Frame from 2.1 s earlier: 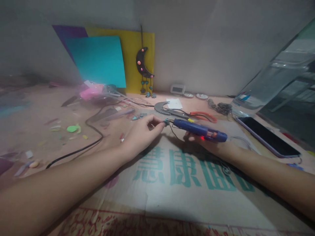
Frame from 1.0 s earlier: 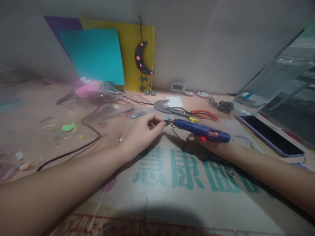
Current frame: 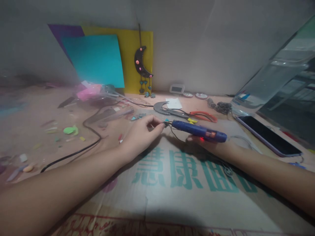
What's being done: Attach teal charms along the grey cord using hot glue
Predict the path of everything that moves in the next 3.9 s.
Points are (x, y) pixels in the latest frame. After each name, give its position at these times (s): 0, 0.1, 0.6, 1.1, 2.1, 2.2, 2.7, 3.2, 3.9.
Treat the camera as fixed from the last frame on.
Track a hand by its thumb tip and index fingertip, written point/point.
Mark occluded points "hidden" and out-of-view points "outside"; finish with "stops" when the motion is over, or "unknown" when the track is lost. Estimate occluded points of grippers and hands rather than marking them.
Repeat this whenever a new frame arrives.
blue hot glue gun: (197, 131) (198, 131) (198, 131) (199, 129) (198, 129) (198, 129) (199, 129) (204, 112) (211, 93)

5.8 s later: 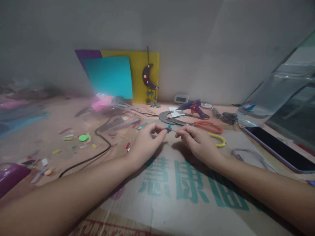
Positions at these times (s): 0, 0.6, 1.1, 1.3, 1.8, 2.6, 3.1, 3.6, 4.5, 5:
teal flower charm: (169, 128) (168, 128) (170, 130) (172, 134) (176, 139) (175, 139) (176, 139) (173, 136) stops
grey cord: (176, 132) (173, 134) (175, 131) (177, 135) (178, 142) (177, 144) (178, 145) (176, 141) (176, 141) (177, 138)
left hand: (165, 130)/(165, 133) (165, 130)/(165, 134) (166, 132)/(166, 135) (168, 135)/(168, 138) (171, 139)/(171, 143) (173, 140)/(177, 143) (173, 140)/(177, 141) (171, 136)/(173, 138) (171, 136)/(174, 139) (170, 134)/(173, 136)
right hand: (179, 130)/(177, 138) (172, 138)/(173, 128) (177, 131)/(177, 131) (177, 132)/(177, 133) (176, 131)/(176, 133) (176, 134)/(177, 135) (176, 135)/(177, 136) (177, 135)/(176, 135) (174, 137)/(169, 132) (180, 129)/(174, 130)

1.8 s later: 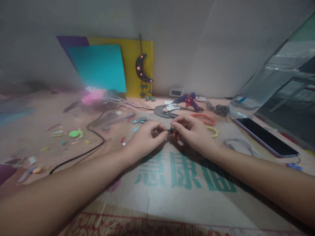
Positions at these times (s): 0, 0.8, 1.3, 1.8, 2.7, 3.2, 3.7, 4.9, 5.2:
teal flower charm: (171, 131) (170, 132) (171, 131) (168, 128) (170, 128) (168, 126) (167, 125) (168, 127) (169, 128)
left hand: (166, 132)/(167, 136) (168, 133)/(172, 135) (168, 133)/(172, 134) (166, 128)/(168, 130) (166, 128)/(169, 132) (165, 126)/(168, 128) (164, 126)/(166, 128) (169, 129)/(166, 129) (168, 129)/(167, 130)
right hand: (171, 124)/(171, 126) (171, 127)/(172, 128) (171, 127)/(172, 128) (172, 127)/(171, 127) (169, 129)/(164, 125) (175, 121)/(169, 122) (170, 124)/(173, 131) stops

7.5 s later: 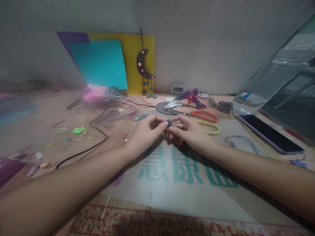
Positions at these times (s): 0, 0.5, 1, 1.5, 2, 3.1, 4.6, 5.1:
grey cord: (173, 129) (174, 137) stops
left hand: (169, 123)/(167, 126) (170, 127)/(169, 130) (169, 122)/(168, 126) (165, 118)/(161, 122) (161, 120)/(163, 122) (161, 116)/(160, 124) (169, 126)/(167, 129) (169, 127)/(168, 129)
right hand: (167, 126)/(170, 125) (170, 124)/(172, 125) (170, 124)/(173, 126) (170, 123)/(174, 127) (171, 121)/(173, 126) (170, 123)/(173, 128) (171, 121)/(172, 124) (174, 117)/(173, 125)

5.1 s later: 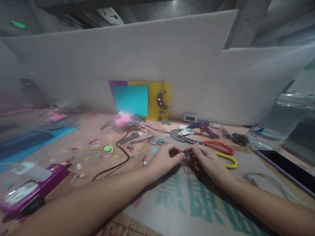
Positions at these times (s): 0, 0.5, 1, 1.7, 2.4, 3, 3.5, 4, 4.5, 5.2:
right hand: (188, 147)/(187, 154) (184, 153)/(185, 156) (184, 151)/(186, 156) (184, 151)/(185, 155) (184, 152)/(186, 155) (185, 150)/(187, 155) (189, 146)/(186, 150) (186, 150)/(186, 153) (185, 151)/(187, 156) (186, 149)/(188, 155)

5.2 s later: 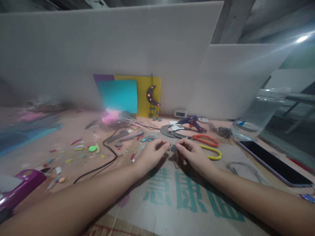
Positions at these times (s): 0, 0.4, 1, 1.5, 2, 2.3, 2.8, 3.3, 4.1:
left hand: (169, 144)/(169, 148) (164, 119)/(162, 126) unknown

